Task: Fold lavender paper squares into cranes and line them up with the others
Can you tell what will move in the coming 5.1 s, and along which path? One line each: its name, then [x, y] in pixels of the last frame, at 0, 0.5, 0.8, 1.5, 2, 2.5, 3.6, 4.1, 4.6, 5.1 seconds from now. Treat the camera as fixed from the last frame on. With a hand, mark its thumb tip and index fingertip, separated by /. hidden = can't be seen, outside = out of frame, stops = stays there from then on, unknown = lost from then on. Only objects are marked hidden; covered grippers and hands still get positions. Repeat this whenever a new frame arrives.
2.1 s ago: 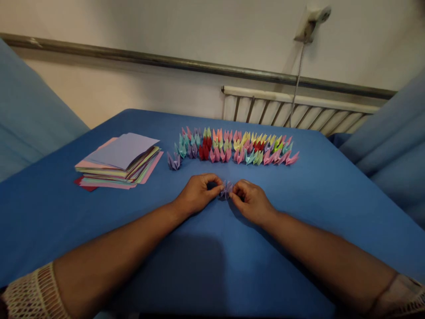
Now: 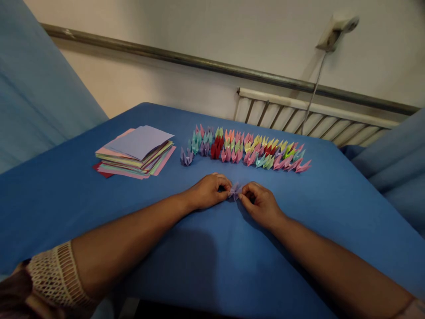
lavender paper crane: [235, 191] [234, 191] [234, 191] [229, 201] [230, 197] [220, 167] [197, 160] [199, 161] [198, 162] [198, 158]
left hand: [232, 195]/[232, 198] [233, 192]/[233, 191] [232, 184]/[236, 180] [231, 193]/[229, 193] [230, 178]/[231, 177] [228, 224]/[230, 229] [232, 246]/[238, 250] stops
right hand: [241, 195]/[242, 199] [239, 196]/[242, 200] [240, 195]/[242, 199] [236, 203]/[236, 206] [237, 199]/[239, 202] [226, 170]/[226, 173] [203, 166]/[205, 167] [206, 166]/[205, 166] [205, 167]/[204, 167] [214, 175]/[213, 172]

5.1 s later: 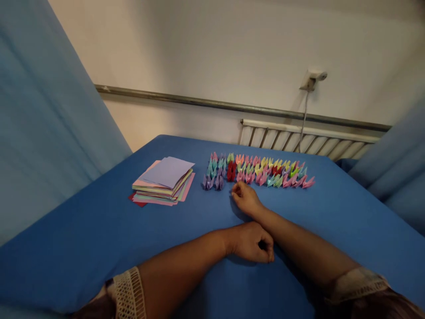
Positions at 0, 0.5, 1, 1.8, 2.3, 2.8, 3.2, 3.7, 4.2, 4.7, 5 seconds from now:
lavender paper square: [169, 171] [169, 171] [169, 164] [275, 209] [272, 200] [265, 192] [261, 206] [259, 210] stops
left hand: [263, 259]/[270, 263] [208, 172]/[205, 165] [166, 172]/[164, 172] [264, 225]/[269, 227] [261, 196]/[256, 190] [260, 198]/[249, 182] [245, 209]/[255, 197] [240, 216]/[250, 215] [249, 213]/[246, 212] [253, 216]/[250, 197] [258, 213]/[251, 195]
right hand: [234, 194]/[233, 192] [267, 214]/[266, 214] [268, 216]/[267, 216] [282, 198]/[274, 195] [285, 195]/[279, 189] [279, 201]/[274, 196] [280, 210]/[270, 207] [281, 217]/[270, 214] [275, 216]/[278, 218] [269, 220]/[274, 213] [269, 218]/[274, 218]

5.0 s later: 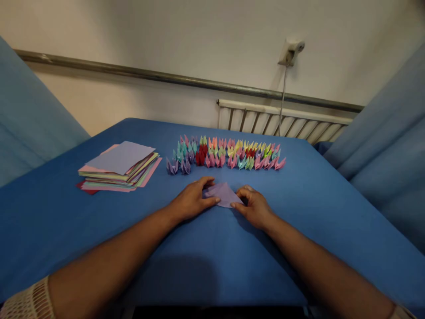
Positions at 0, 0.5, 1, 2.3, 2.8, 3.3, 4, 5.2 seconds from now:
lavender paper square: [224, 196] [227, 197] [228, 198] [228, 199] [227, 194] [216, 188] stops
left hand: [219, 199]/[217, 182] [221, 199]/[221, 200] [222, 196]/[221, 201] [223, 196]/[222, 203] [217, 192]/[215, 196] [209, 190]/[210, 179] [208, 233]/[194, 202] [218, 233]/[212, 199]
right hand: [233, 203]/[237, 204] [233, 198]/[238, 206] [233, 198]/[241, 206] [233, 199]/[241, 208] [236, 190]/[238, 192] [219, 218]/[215, 199] [219, 218]/[214, 200] [221, 222]/[221, 197]

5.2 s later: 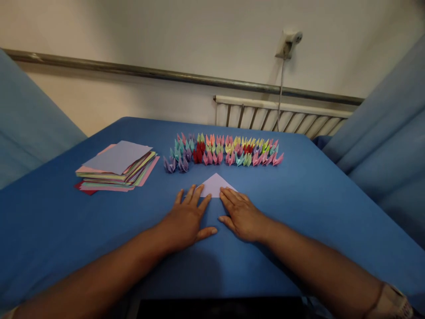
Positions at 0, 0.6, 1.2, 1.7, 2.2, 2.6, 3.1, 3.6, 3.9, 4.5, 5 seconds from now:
lavender paper square: [215, 186] [209, 183] [212, 184] [219, 188] [218, 188] [221, 198] [223, 204] [224, 205] [223, 199] [221, 188] [223, 186]
left hand: [216, 229]/[210, 197] [235, 209]/[229, 184] [230, 231]/[224, 195] [213, 207]/[212, 182] [215, 197]/[212, 166] [208, 194]/[213, 199] [204, 194]/[215, 185] [209, 206]/[219, 201] [210, 207]/[218, 204] [213, 194]/[213, 181] [219, 195]/[215, 174]
right hand: [219, 219]/[219, 194] [218, 217]/[214, 193] [220, 216]/[222, 192] [226, 203]/[234, 185] [233, 195]/[233, 195] [235, 189]/[232, 184] [238, 190]/[236, 175] [243, 210]/[223, 198] [239, 224]/[225, 201] [232, 195]/[240, 183] [232, 196]/[237, 194]

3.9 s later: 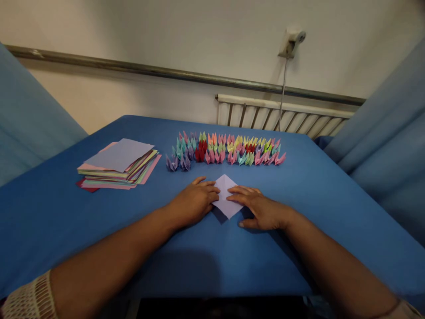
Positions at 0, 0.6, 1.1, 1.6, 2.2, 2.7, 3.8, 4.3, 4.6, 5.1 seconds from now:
lavender paper square: [226, 198] [224, 187] [226, 185] [229, 195] [229, 204] [227, 206] [223, 183] [217, 182] stops
left hand: [212, 205]/[221, 203] [216, 193]/[215, 180] [222, 193]/[217, 172] [224, 197]/[223, 199] [227, 198]/[221, 207] [226, 199]/[219, 207] [213, 186]/[210, 190] [211, 192]/[212, 178] [227, 227]/[219, 196] [226, 220]/[219, 189]
right hand: [241, 223]/[227, 199] [235, 193]/[242, 182] [235, 194]/[239, 193] [231, 203]/[230, 194] [232, 198]/[235, 204] [231, 200]/[235, 207] [216, 224]/[213, 198] [216, 224]/[215, 194] stops

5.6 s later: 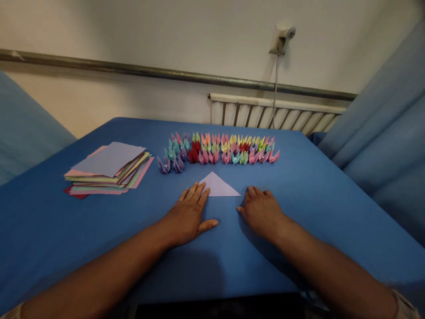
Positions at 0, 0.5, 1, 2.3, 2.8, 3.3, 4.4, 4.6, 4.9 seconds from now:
lavender paper square: [215, 186] [212, 187] [212, 185] [219, 194] [222, 199] [215, 190] [218, 185] [219, 185] [217, 189]
left hand: [218, 223]/[210, 190] [209, 224]/[202, 197] [203, 196]/[197, 174] [210, 210]/[205, 175] [202, 210]/[218, 196] [209, 200]/[208, 201] [232, 223]/[230, 189] [230, 223]/[222, 188] [221, 216]/[208, 186]
right hand: [237, 206]/[241, 197] [222, 216]/[224, 197] [227, 198]/[232, 184] [233, 189]/[236, 177] [234, 192]/[233, 178] [230, 206]/[225, 183] [215, 220]/[211, 194] [216, 221]/[212, 193] [220, 212]/[227, 186]

